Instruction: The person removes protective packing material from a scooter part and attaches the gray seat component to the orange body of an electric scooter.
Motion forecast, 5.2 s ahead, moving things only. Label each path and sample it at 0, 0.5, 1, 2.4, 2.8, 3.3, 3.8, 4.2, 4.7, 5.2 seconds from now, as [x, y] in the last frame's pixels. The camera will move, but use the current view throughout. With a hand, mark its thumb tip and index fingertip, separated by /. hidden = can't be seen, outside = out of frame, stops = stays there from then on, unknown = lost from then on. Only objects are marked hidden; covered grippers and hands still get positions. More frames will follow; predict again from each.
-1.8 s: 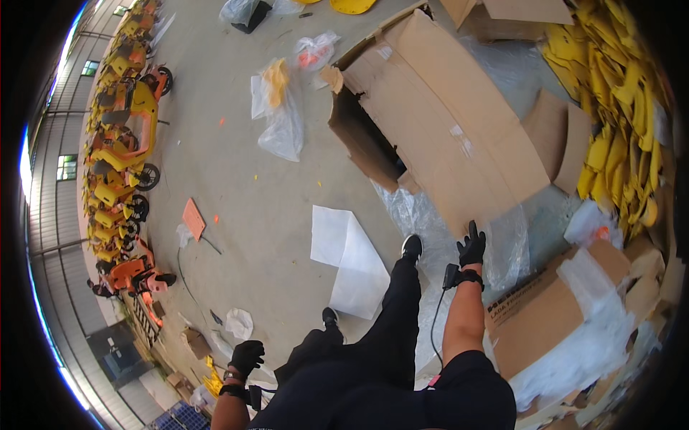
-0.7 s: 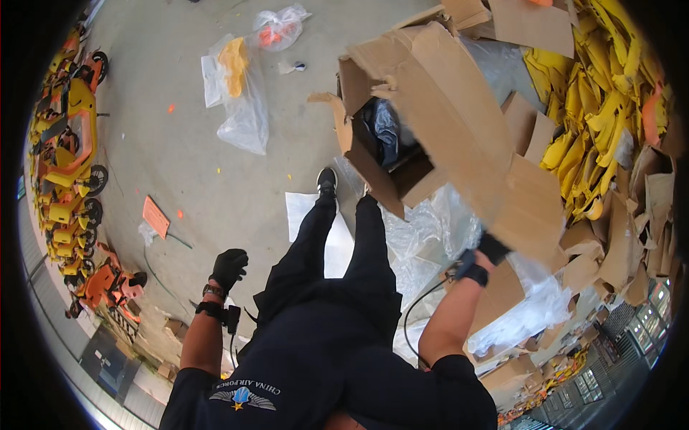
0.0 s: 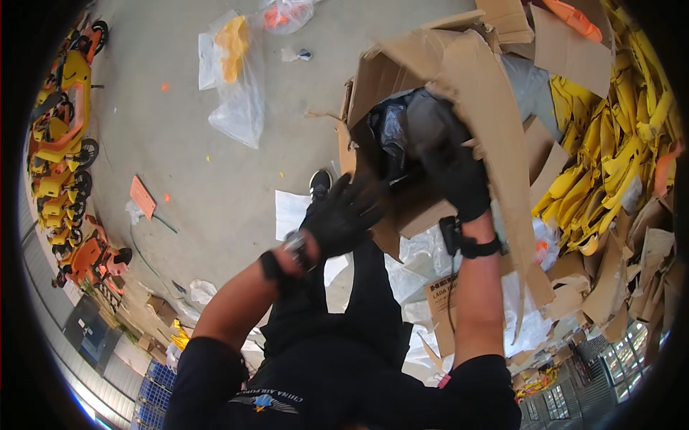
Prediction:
large torn cardboard box: [431, 140] [406, 147] [421, 149] [467, 133] [447, 138] [450, 164] [388, 265] [388, 265] [388, 265] hidden
stack of white seat covers: [396, 129] [396, 129] [396, 129] hidden [428, 182] [434, 268] outside [149, 309] [90, 292] [52, 215]
left hand: [366, 235]/[379, 207] [332, 221]/[333, 206] [361, 229]/[364, 202] [293, 260]/[284, 248] [372, 272]/[357, 232] [400, 231]/[411, 216] [282, 278]/[305, 251] [162, 306]/[163, 279] [113, 320]/[107, 298] [63, 251]/[66, 235]
right hand: [432, 147]/[446, 110] [505, 125]/[512, 117] [531, 147]/[551, 132] [409, 156]/[415, 148] [425, 180]/[432, 166] [462, 277]/[463, 246] [415, 416]/[411, 401] [191, 347]/[184, 346] [79, 276]/[58, 266] [47, 165]/[49, 157]

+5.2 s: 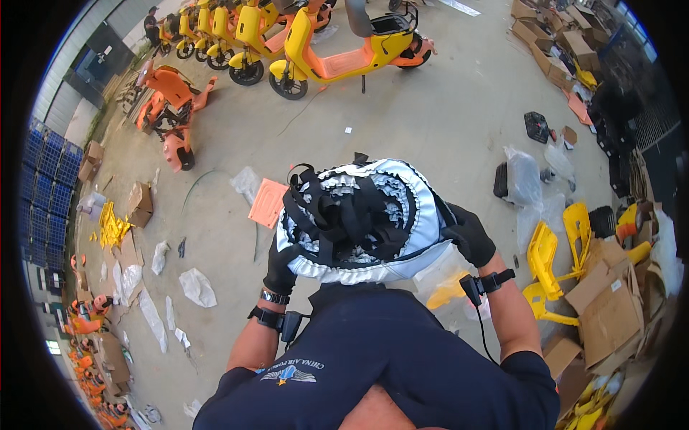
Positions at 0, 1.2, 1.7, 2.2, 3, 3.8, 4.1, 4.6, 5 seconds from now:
stack of white seat covers: [361, 220] [459, 24] [483, 32] outside outside outside [411, 0] outside outside
left hand: [301, 246]/[301, 210] [433, 16]/[419, 11] [454, 21]/[441, 13] outside outside [408, 10]/[410, 9] [398, 13]/[399, 13] outside outside
right hand: [446, 232]/[438, 202] [498, 35]/[496, 30] [526, 39]/[523, 36] [484, 8]/[478, 7] outside outside outside outside outside

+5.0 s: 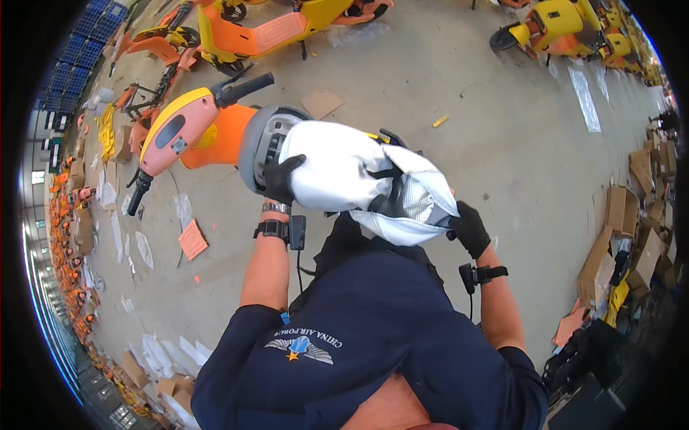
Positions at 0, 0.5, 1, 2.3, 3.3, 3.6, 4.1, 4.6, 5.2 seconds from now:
stack of white seat covers: [334, 167] [298, 112] [415, 138] [474, 164] [532, 107] [527, 86] [524, 84] [537, 77] [534, 82]
white seat cover with silver lining: [411, 199] [466, 185] [532, 238] [494, 283] [572, 200] [579, 169] [596, 158] [593, 140] [593, 157]
left hand: [301, 158]/[299, 153] [234, 145]/[228, 117] [358, 138]/[356, 119] [456, 160]/[449, 139] [533, 103]/[520, 86] [531, 84]/[514, 65] [527, 78]/[510, 62] [539, 72]/[523, 57] [538, 77]/[519, 60]
right hand: [451, 221]/[446, 214] [527, 215]/[526, 213] [545, 257]/[546, 253] [505, 299]/[505, 299] [580, 221]/[578, 223] [590, 192]/[588, 196] [599, 161]/[598, 165] [602, 157]/[600, 160] [597, 164]/[596, 166]

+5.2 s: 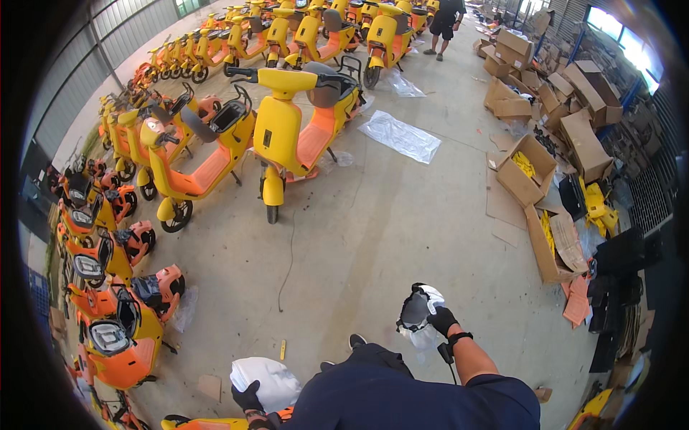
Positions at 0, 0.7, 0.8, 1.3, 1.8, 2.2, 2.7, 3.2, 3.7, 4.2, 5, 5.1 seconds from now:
stack of white seat covers: [265, 384] [265, 384] [263, 384] [264, 384] [263, 378] hidden hidden hidden hidden hidden [283, 411] [283, 412]
white seat cover with silver lining: [420, 313] [411, 312] [414, 311] [403, 312] [405, 311] [409, 302] [426, 298] [415, 307] [417, 314] [413, 319] [424, 334] [418, 332]
left hand: [260, 384]/[240, 376] [260, 385]/[239, 376] [260, 384]/[239, 376] [259, 384]/[241, 376] [259, 366]/[240, 357] [260, 320]/[240, 307] [266, 301]/[247, 288] [265, 307]/[247, 295] [263, 318]/[244, 307] [261, 324]/[242, 313] [285, 405]/[261, 406] [284, 410]/[261, 412]
right hand: [429, 318]/[433, 312] [425, 316]/[429, 312] [425, 316]/[429, 310] [421, 314]/[424, 309] [416, 310]/[421, 302] [420, 304]/[424, 295] [422, 299]/[426, 284] [428, 308]/[431, 298] [425, 314]/[427, 304] [422, 315]/[425, 308] [443, 328]/[445, 322] [436, 327]/[438, 321]

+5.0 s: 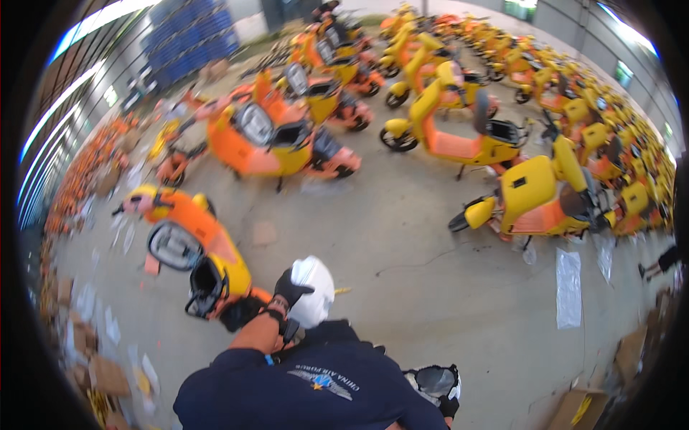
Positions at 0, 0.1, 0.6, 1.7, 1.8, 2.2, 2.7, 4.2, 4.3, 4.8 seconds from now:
stack of white seat covers: [310, 290] [309, 291] [286, 253] [278, 110] [276, 96] [295, 98] [297, 98] hidden hidden hidden
white seat cover with silver lining: [434, 384] [437, 377] [436, 328] [419, 162] [415, 147] [378, 163] [381, 142] [445, 208] [451, 200] [434, 182]
left hand: [320, 291]/[304, 268] [314, 292]/[297, 270] [292, 259]/[278, 248] [280, 102]/[271, 97] [288, 97]/[280, 92] [320, 116]/[318, 109] [319, 126]/[319, 119] [474, 208]/[472, 219] [486, 214]/[483, 224] [467, 207]/[465, 216]
right hand: [448, 396]/[452, 396] [450, 390]/[454, 389] [449, 332]/[452, 333] [427, 172]/[431, 175] [424, 159]/[428, 164] [387, 158]/[397, 165] [384, 143]/[391, 152] [424, 230]/[424, 241] [441, 209]/[442, 218] [423, 168]/[436, 188]

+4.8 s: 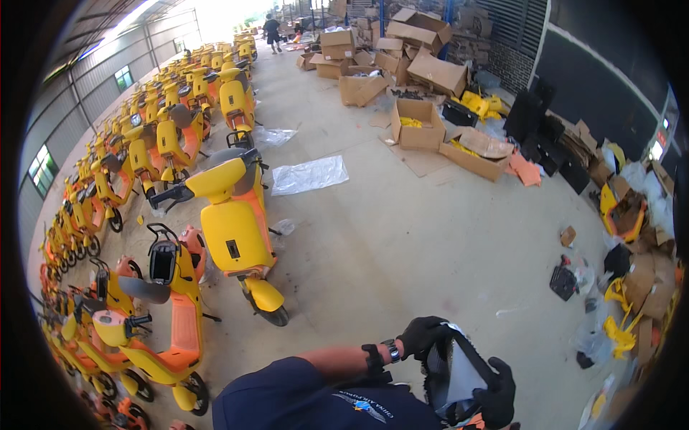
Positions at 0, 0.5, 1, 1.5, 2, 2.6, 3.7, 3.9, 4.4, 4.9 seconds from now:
white seat cover with silver lining: [454, 376] [431, 377] [460, 316] [485, 354] [454, 355] [470, 335] [466, 333] [471, 344] [460, 343] [438, 345]
left hand: [450, 329]/[450, 326] [420, 342]/[425, 342] [437, 306]/[439, 294] [461, 338]/[464, 337] [427, 310]/[430, 312] [430, 327]/[435, 326] [424, 335]/[429, 325] [426, 338]/[431, 326] [420, 335]/[424, 322] [401, 319]/[411, 326]
right hand: [477, 394]/[489, 367] [470, 386]/[464, 379] [500, 345]/[522, 327] [532, 342]/[536, 333] [498, 365]/[492, 357] [454, 350]/[448, 341] [471, 370]/[476, 353] [446, 359]/[444, 347] [422, 336]/[417, 327] [465, 370]/[461, 361]

